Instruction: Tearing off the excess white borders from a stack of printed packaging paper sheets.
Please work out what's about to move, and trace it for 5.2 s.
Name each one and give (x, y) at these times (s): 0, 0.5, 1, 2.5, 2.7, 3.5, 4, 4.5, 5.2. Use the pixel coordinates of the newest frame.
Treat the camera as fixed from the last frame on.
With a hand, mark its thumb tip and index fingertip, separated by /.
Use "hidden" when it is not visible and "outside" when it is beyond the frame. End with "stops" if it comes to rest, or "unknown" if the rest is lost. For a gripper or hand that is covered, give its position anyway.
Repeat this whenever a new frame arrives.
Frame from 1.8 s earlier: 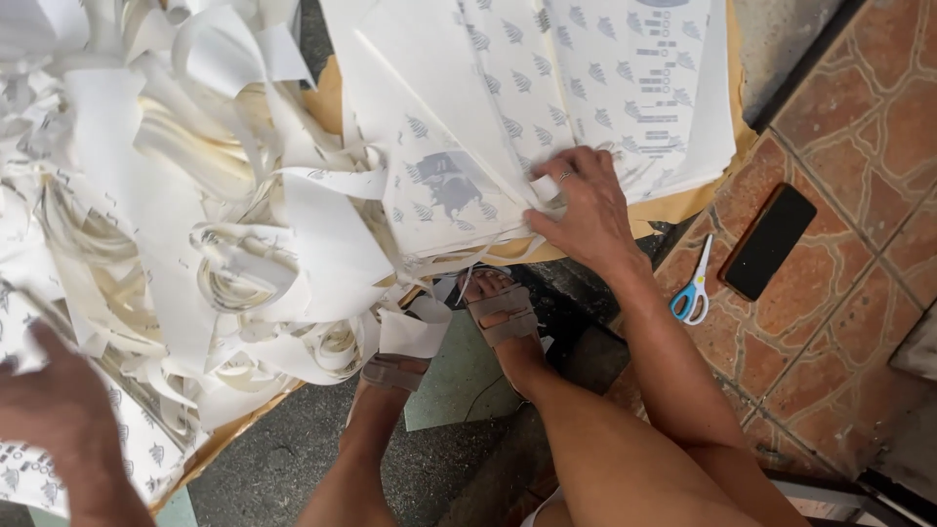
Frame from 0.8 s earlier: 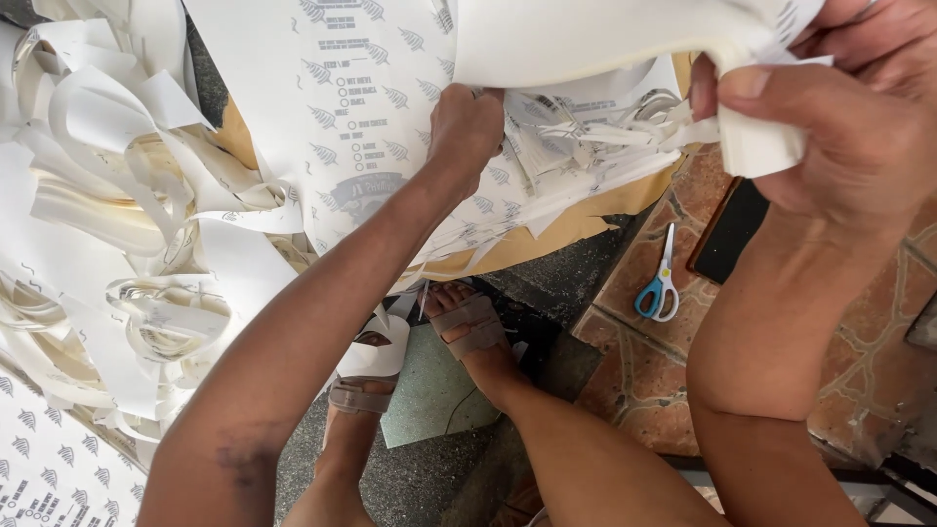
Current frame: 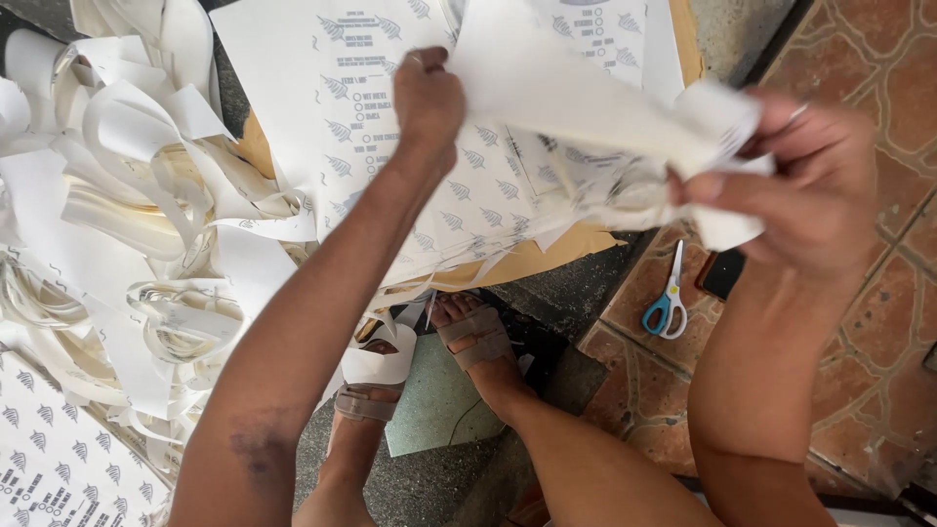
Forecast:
bundle of printed packaging sheets: (564, 73) (537, 80) (528, 80) (600, 78) (484, 68) (47, 290) outside (102, 294) (125, 286)
right hand: (692, 184)/(698, 138) (406, 244)/(418, 183) (575, 131)/(570, 127) (705, 10)/outside (618, 20)/outside (241, 348)/(246, 251) (68, 251)/(39, 211) (204, 311)/(210, 229) (197, 188)/(204, 157)

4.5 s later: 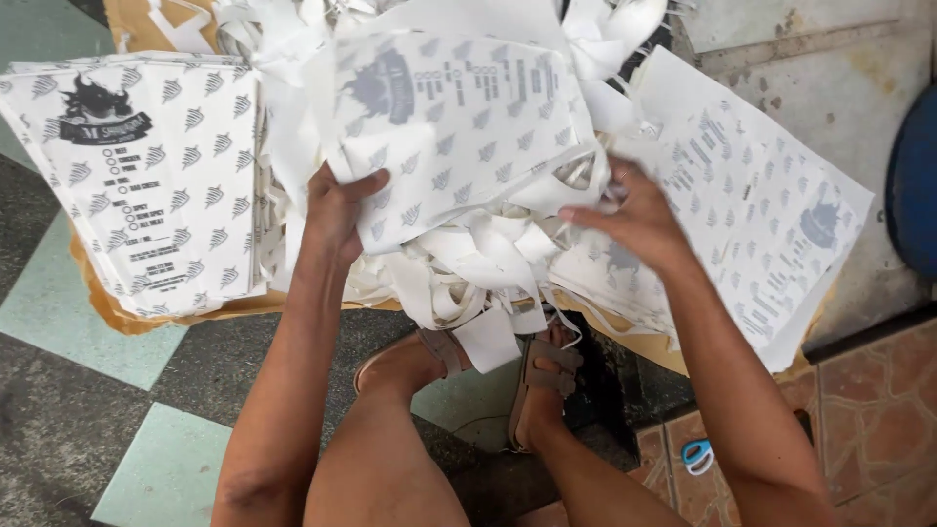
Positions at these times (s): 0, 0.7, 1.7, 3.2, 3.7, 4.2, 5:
bundle of printed packaging sheets: (461, 124) (457, 129) (471, 134) (469, 158) (459, 106) (465, 103) (448, 94)
left hand: (394, 173)/(371, 140) (385, 177)/(365, 152) (422, 122)/(425, 102) (428, 92)/(375, 122) (438, 44)/(418, 35) (382, 107)/(408, 113) (406, 145)/(404, 168)
right hand: (560, 211)/(593, 164) (563, 122)/(579, 109) (517, 85)/outside (525, 90)/(509, 81) (528, 82)/(548, 94) (477, 146)/(470, 145) (433, 131)/(428, 135)

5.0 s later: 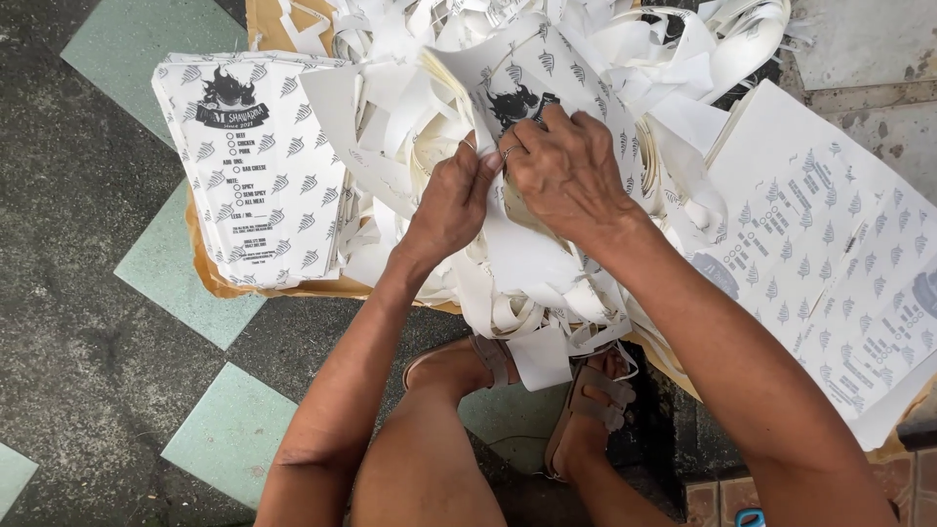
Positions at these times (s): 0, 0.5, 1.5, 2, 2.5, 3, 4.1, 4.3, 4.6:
bundle of printed packaging sheets: (542, 110) (556, 109) (538, 109) (550, 99) (550, 117) (551, 120) (565, 192) (549, 239) (556, 225)
left hand: (493, 155)/(487, 176) (493, 155)/(458, 178) (484, 102)/(476, 126) (496, 87)/(476, 135) (518, 86)/(507, 131) (525, 103)/(511, 143) (553, 157)/(528, 176) (583, 177)/(549, 200) (593, 187)/(544, 202)
right hand: (523, 144)/(517, 147) (518, 133)/(520, 164) (563, 95)/(537, 108) (550, 108)/(536, 103) (589, 113)/(569, 139) (581, 127)/(583, 162) (478, 314)/(501, 272) (557, 182)/(556, 177) (560, 147)/(583, 141)

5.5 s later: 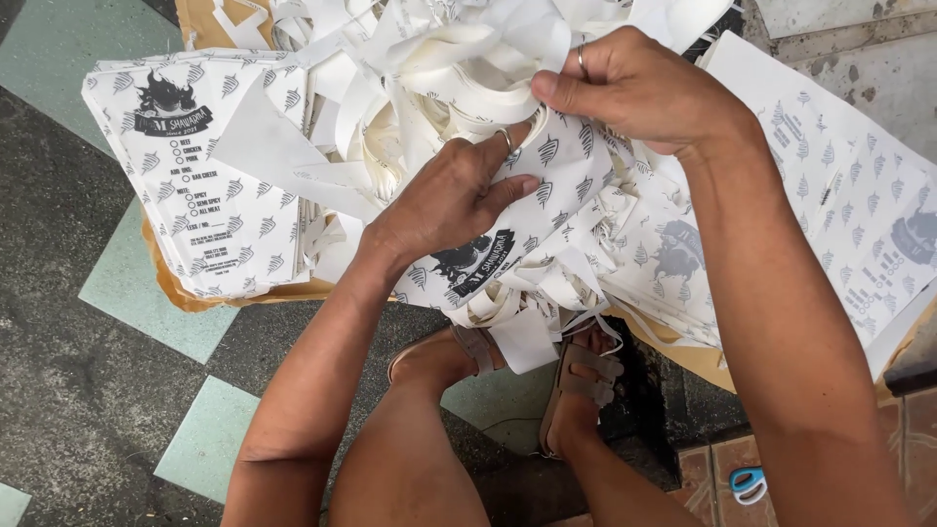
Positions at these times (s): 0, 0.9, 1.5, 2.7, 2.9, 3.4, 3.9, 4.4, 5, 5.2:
bundle of printed packaging sheets: (520, 205) (508, 211) (491, 196) (464, 216) (464, 209) (463, 207) (482, 207) (489, 226) (464, 222) (448, 210)
torn white paper border strip: (476, 81) (527, 52) hidden hidden hidden hidden hidden hidden hidden hidden
left hand: (534, 187)/(533, 127) (522, 186)/(538, 110) (470, 169)/(457, 168) (426, 205)/(434, 136) (435, 207)/(438, 127) (440, 208)/(441, 112) (436, 217)/(450, 213) (450, 260)/(506, 246) (398, 221)/(390, 198) (386, 205)/(369, 183)
right hand: (537, 91)/(555, 107) (560, 42)/outside (526, 123)/(534, 94) (511, 192)/(490, 140) (512, 206)/(501, 155) (511, 188)/(497, 148) (512, 166)/(511, 138) (543, 196)/(533, 181) (597, 70)/(602, 51) (560, 123)/(554, 108)

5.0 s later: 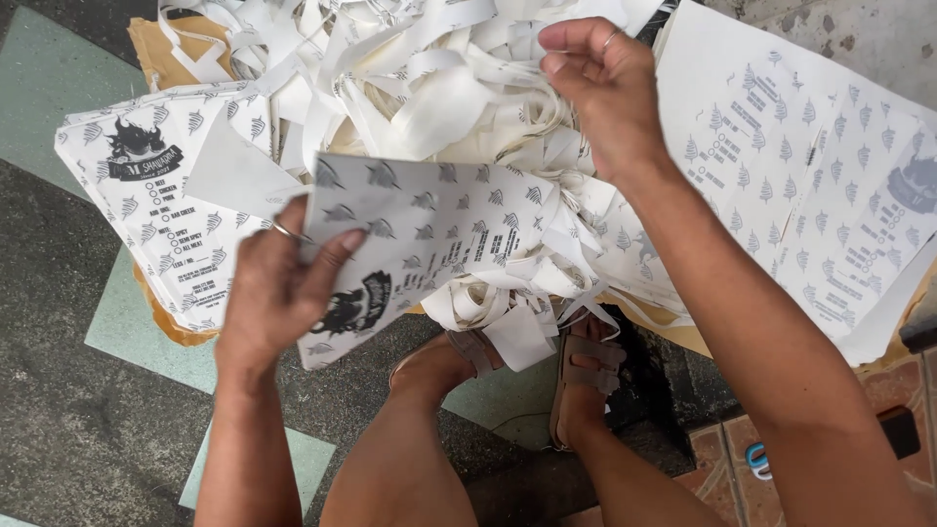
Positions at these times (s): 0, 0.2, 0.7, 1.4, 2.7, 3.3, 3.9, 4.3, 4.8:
bundle of printed packaging sheets: (425, 234) (405, 224) (374, 195) (380, 205) (418, 226) (404, 220) (432, 231) (411, 234) (388, 235)
left hand: (356, 242)/(345, 221) (340, 229)/(321, 209) (281, 190)/(249, 166) (315, 193)/(301, 177) (335, 231)/(326, 230) (334, 236)/(316, 263) (364, 241)/(353, 235) (337, 244)/(326, 234) (310, 246)/(297, 234)
right hand: (543, 62)/(544, 42) (509, 122)/(502, 107) (513, 182)/(525, 181) (529, 189)/(512, 174) (530, 140)/(532, 123) (573, 117)/(596, 164) (548, 131)/(554, 146) (561, 176)/(553, 165) (546, 206)/(536, 195)

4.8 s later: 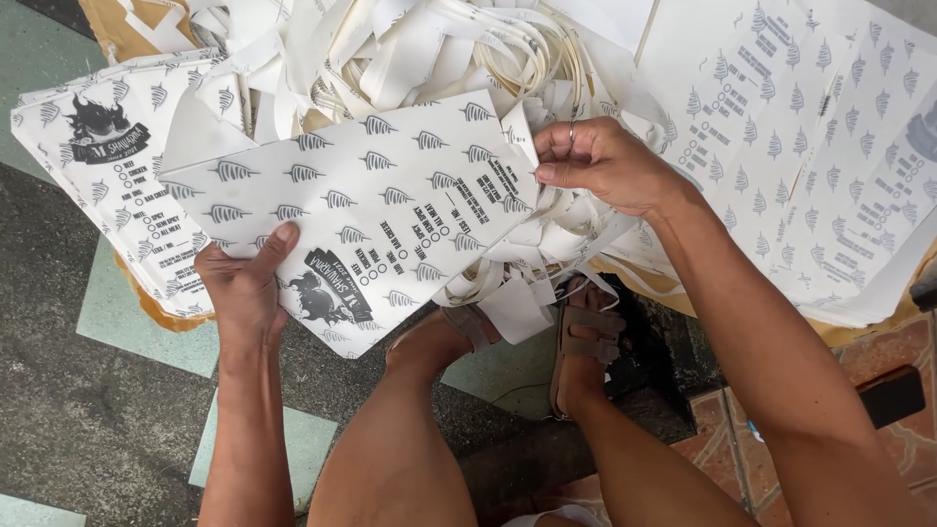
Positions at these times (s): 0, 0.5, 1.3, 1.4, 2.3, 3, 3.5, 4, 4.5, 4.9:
bundle of printed packaging sheets: (366, 212) (372, 217) (378, 209) (371, 211) (411, 112) (397, 112) (394, 117) (388, 119) stops
left hand: (286, 227)/(271, 215) (292, 223)/(278, 212) (314, 211)/(276, 262) (308, 215)/(267, 268) (381, 169)/(373, 174) (478, 143)/(461, 140) (456, 145)/(428, 130) (469, 152)/(437, 135) (464, 153)/(433, 140) (484, 160)/(435, 135)
right hand: (533, 174)/(522, 163) (533, 179)/(529, 186) (541, 168)/(559, 187) (538, 175)/(547, 187) (497, 158)/(517, 175) (494, 175)/(505, 208) (492, 181)/(503, 212) (496, 174)/(516, 208) (501, 153)/(506, 155) (496, 151)/(506, 155)

